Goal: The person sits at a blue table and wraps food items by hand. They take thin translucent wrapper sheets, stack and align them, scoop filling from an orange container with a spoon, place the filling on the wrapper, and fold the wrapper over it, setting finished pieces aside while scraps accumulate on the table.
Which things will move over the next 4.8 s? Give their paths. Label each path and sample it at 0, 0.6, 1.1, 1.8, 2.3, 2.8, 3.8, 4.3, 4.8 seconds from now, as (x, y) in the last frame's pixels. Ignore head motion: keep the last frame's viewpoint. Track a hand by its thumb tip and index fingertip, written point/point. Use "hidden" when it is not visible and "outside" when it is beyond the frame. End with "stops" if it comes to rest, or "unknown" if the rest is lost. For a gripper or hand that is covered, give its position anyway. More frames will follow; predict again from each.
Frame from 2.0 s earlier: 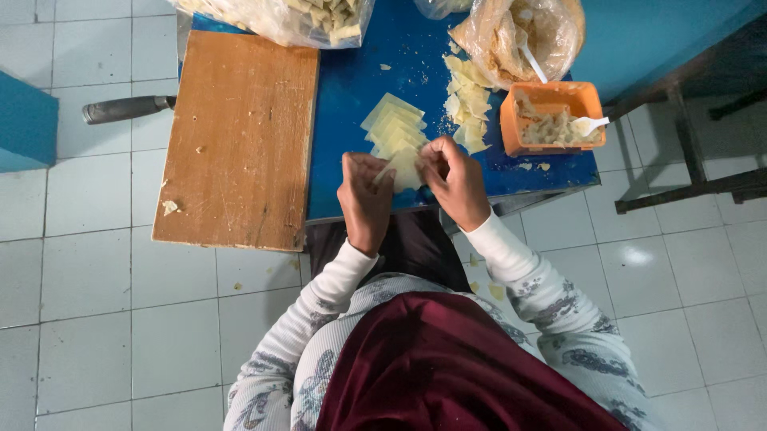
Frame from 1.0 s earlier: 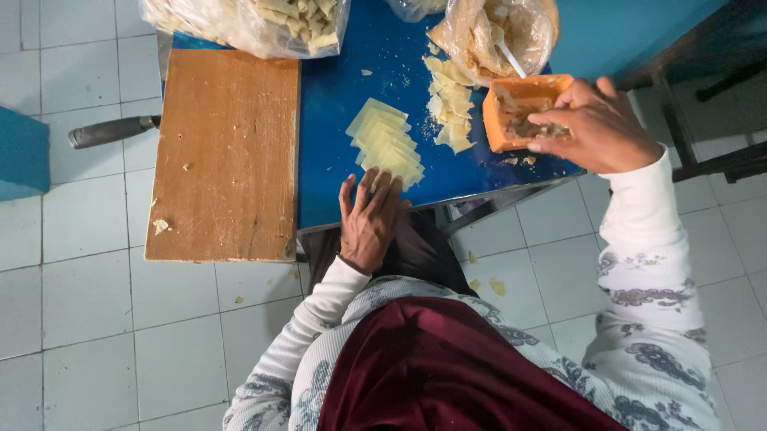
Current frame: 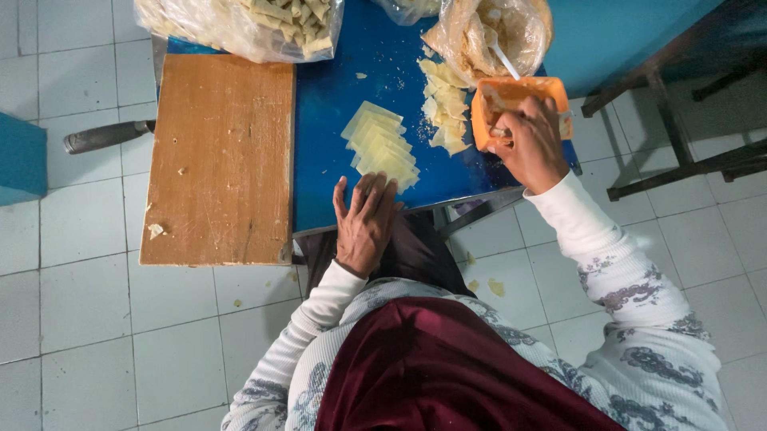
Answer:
left hand: (398, 206)/(393, 180) (391, 202)/(386, 177) (395, 200)/(378, 168) (403, 204)/(386, 183) (399, 190)/(374, 153) (397, 190)/(375, 152) (396, 179)/(374, 153) (391, 182)/(372, 152) (390, 211)/(380, 177)
right hand: (490, 147)/(501, 133) (428, 166)/(405, 145) (426, 165)/(402, 148) (423, 167)/(385, 144) (416, 149)/(377, 134) (424, 150)/(381, 137) (411, 120)/(371, 109) (416, 115)/(385, 99) (426, 167)/(388, 158)

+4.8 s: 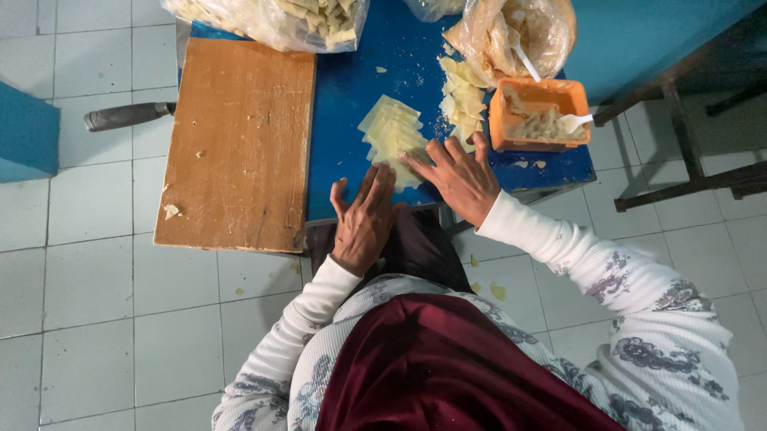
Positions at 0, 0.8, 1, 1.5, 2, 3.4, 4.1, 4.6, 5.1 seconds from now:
white plastic spoon: (523, 56) (523, 56) (523, 56) (523, 56) (526, 53) (422, 173) (544, 39) (518, 57) (518, 57)
left hand: (400, 207)/(392, 173) (397, 205)/(390, 171) (396, 207)/(389, 172) (397, 206)/(389, 172) (395, 203)/(388, 174) (388, 182)/(383, 183) stops
right hand: (439, 165)/(402, 154) (550, 147)/(532, 137) (547, 147)/(535, 145) (548, 89)/(557, 76) (545, 66)/(544, 59) (460, 182)/(452, 174) (567, 62)/(566, 53) (433, 178)/(434, 166) (435, 176)/(438, 169)

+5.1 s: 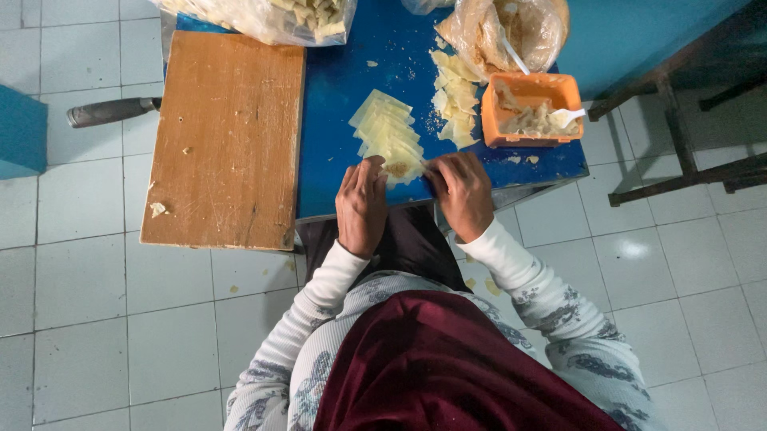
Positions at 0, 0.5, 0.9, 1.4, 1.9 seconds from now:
left hand: (381, 175)/(380, 160) (384, 172)/(383, 156) (398, 191)/(388, 160) (385, 158)/(387, 158) (389, 169)/(388, 164)
right hand: (428, 172)/(431, 164) (418, 170)/(415, 162) (415, 176)/(413, 167) (406, 158)/(406, 151) (402, 169)/(401, 159)

